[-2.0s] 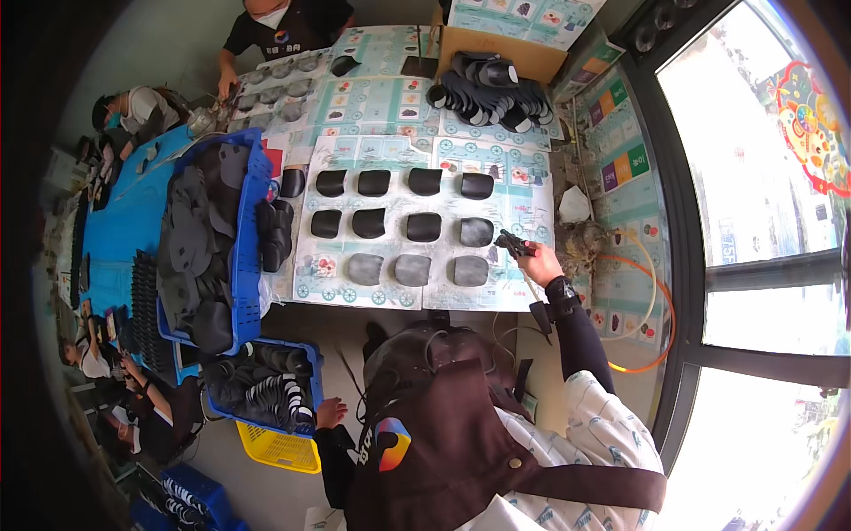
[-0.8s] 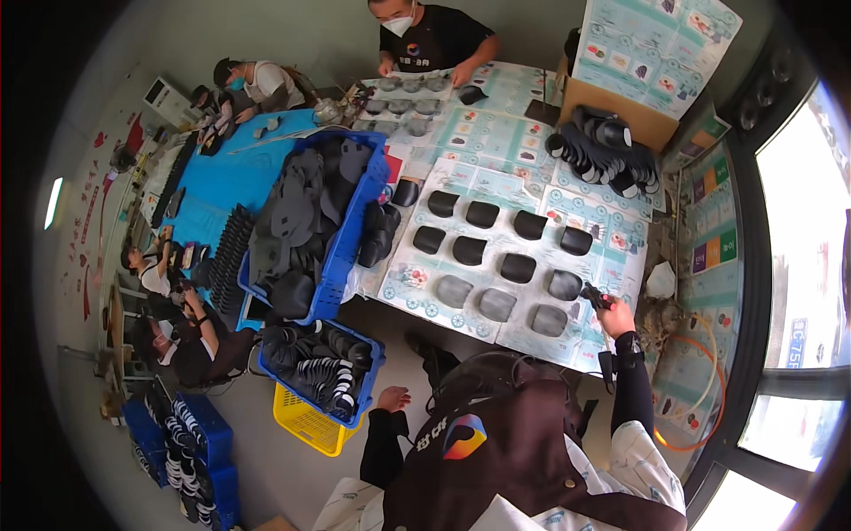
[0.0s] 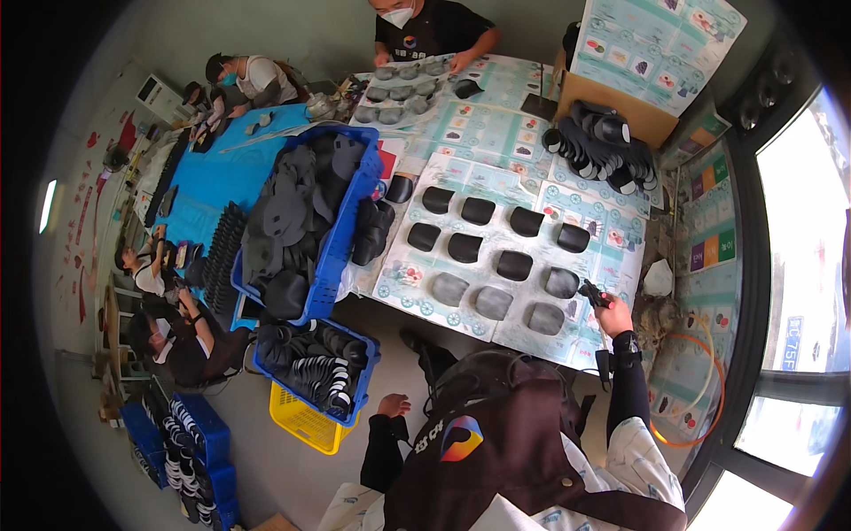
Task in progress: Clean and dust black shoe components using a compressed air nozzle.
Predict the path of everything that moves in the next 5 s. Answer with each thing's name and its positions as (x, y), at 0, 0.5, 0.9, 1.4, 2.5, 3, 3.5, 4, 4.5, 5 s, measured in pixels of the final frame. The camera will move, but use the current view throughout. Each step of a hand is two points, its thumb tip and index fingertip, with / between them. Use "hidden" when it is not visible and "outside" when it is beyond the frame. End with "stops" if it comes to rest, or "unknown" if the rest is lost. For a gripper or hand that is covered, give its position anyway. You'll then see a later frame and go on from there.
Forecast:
black air spray gun with red knob and hose: (593, 293) (606, 315) (615, 334) (588, 320) (607, 320) (599, 320) (588, 318) (584, 319) (586, 318) (591, 315)
left hand: (405, 395)/(409, 396) (387, 115)/(378, 101) (372, 94)/(372, 98) (371, 106)/(368, 111) (382, 146)/(386, 137) (369, 374)/(371, 374) (372, 410)/(378, 407) (373, 409)/(381, 407) (376, 408)/(384, 408) (371, 404)/(380, 403)
right hand: (599, 306)/(600, 295) (606, 332)/(607, 328) (615, 356)/(616, 354) (584, 339)/(584, 336) (602, 337)/(604, 328) (599, 337)/(599, 330) (590, 336)/(591, 330) (587, 338)/(585, 330) (590, 335)/(588, 328) (589, 327)/(594, 324)

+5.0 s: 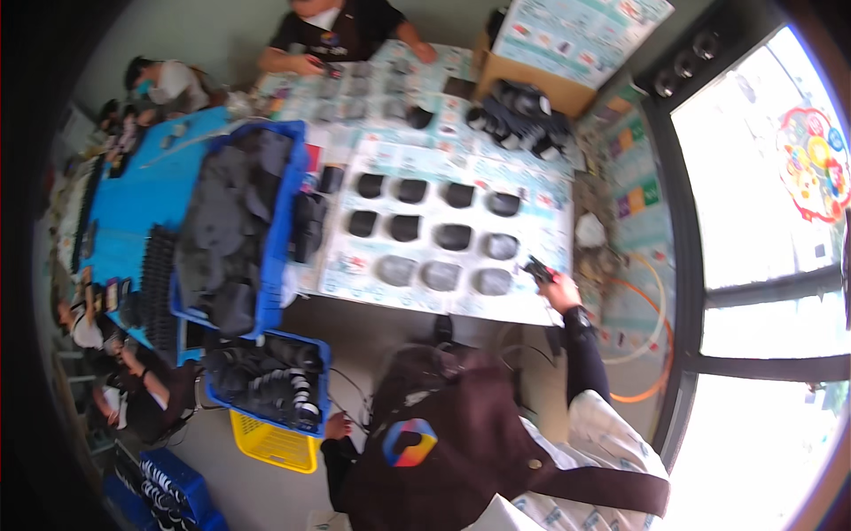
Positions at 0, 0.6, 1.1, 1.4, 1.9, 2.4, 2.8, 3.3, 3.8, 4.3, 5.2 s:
black air spray gun with red knob and hose: (539, 271) (533, 256) (532, 264) (531, 267) (531, 249) (519, 220) (516, 217) (517, 219) (519, 218) (513, 216) (520, 217)
left hand: (338, 405)/(347, 402) (340, 412)/(348, 409) (348, 417)/(354, 415) (345, 409)/(350, 408) (347, 409)/(350, 407) (342, 402)/(345, 403) (346, 411)/(351, 411) (351, 395)/(354, 396) (385, 348)/(383, 342) (357, 379)/(355, 376) (360, 382)/(359, 379)
right hand: (539, 282)/(543, 278) (539, 265)/(539, 260) (539, 271)/(540, 267) (539, 274)/(538, 266) (535, 257)/(537, 255) (532, 226)/(535, 231) stops

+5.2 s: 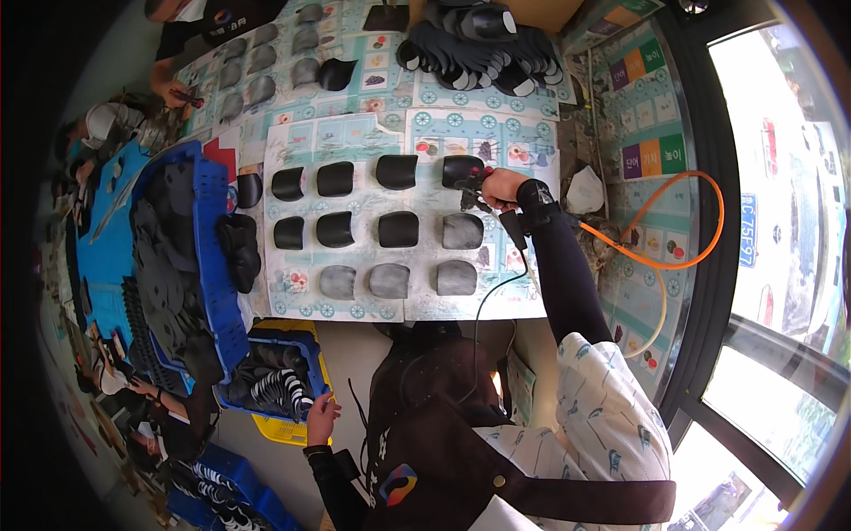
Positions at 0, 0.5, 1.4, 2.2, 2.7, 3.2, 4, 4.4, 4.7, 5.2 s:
black air spray gun with red knob and hose: (475, 190) (487, 197) (496, 209) (506, 239) (497, 259) (496, 256) (483, 232) (478, 240) (483, 249) (475, 255)
left hand: (332, 399)/(332, 392) (332, 397)/(331, 390) (329, 376)/(309, 363) (318, 350)/(298, 336) (308, 379)/(297, 369) (316, 387)/(310, 378) (319, 390)/(315, 382) stops
right hand: (491, 196)/(496, 200) (504, 201)/(507, 205) (513, 220)/(519, 225) (513, 251)/(516, 246) (506, 274)/(509, 266) (505, 270)/(506, 261) (490, 247)/(490, 229) (489, 253)/(487, 236) (491, 260)/(487, 249) (489, 264)/(484, 248)

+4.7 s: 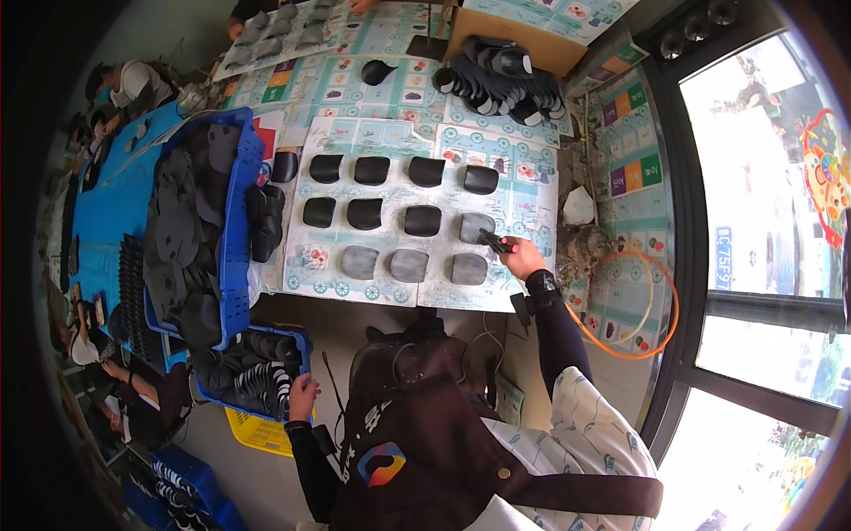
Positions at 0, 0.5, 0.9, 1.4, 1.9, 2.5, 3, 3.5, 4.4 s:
black air spray gun with red knob and hose: (495, 242) (486, 249) (506, 245) (508, 238) (478, 229) (461, 213) stops
left hand: (313, 378)/(310, 372) (312, 380)/(308, 373) (312, 382)/(309, 375) (314, 381)/(310, 375) (317, 380)/(313, 373) (251, 359)/(241, 347) (295, 389)/(298, 389) (327, 414)/(322, 401) (237, 329)/(225, 339)
right hand: (502, 250)/(498, 243) (499, 256)/(493, 245) (514, 253)/(516, 240) (517, 245)/(517, 240) (483, 247)/(483, 240) (466, 224)/(469, 216) stops

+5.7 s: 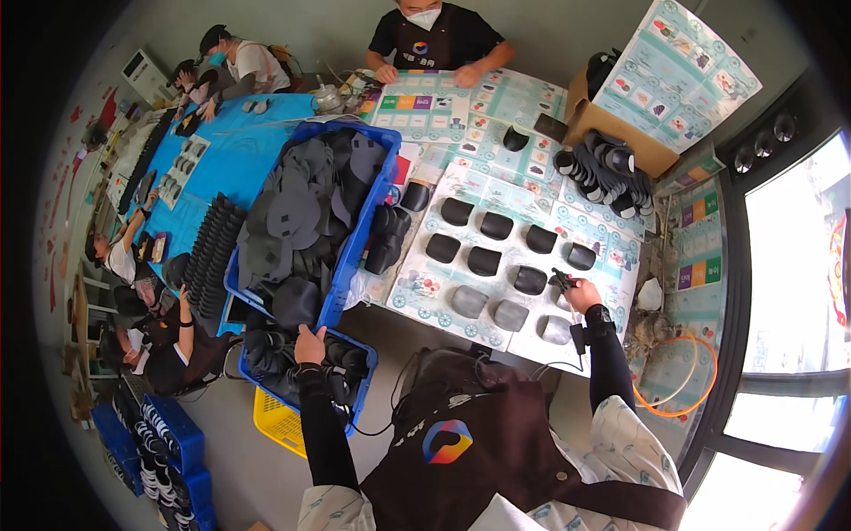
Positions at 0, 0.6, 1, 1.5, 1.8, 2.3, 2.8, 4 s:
left hand: (324, 324)/(306, 326) (323, 320)/(306, 328) (320, 318)/(303, 326) (322, 318)/(305, 326) (323, 317)/(306, 326) (322, 320)/(305, 329) (321, 319)/(303, 327) (301, 314)/(294, 329)

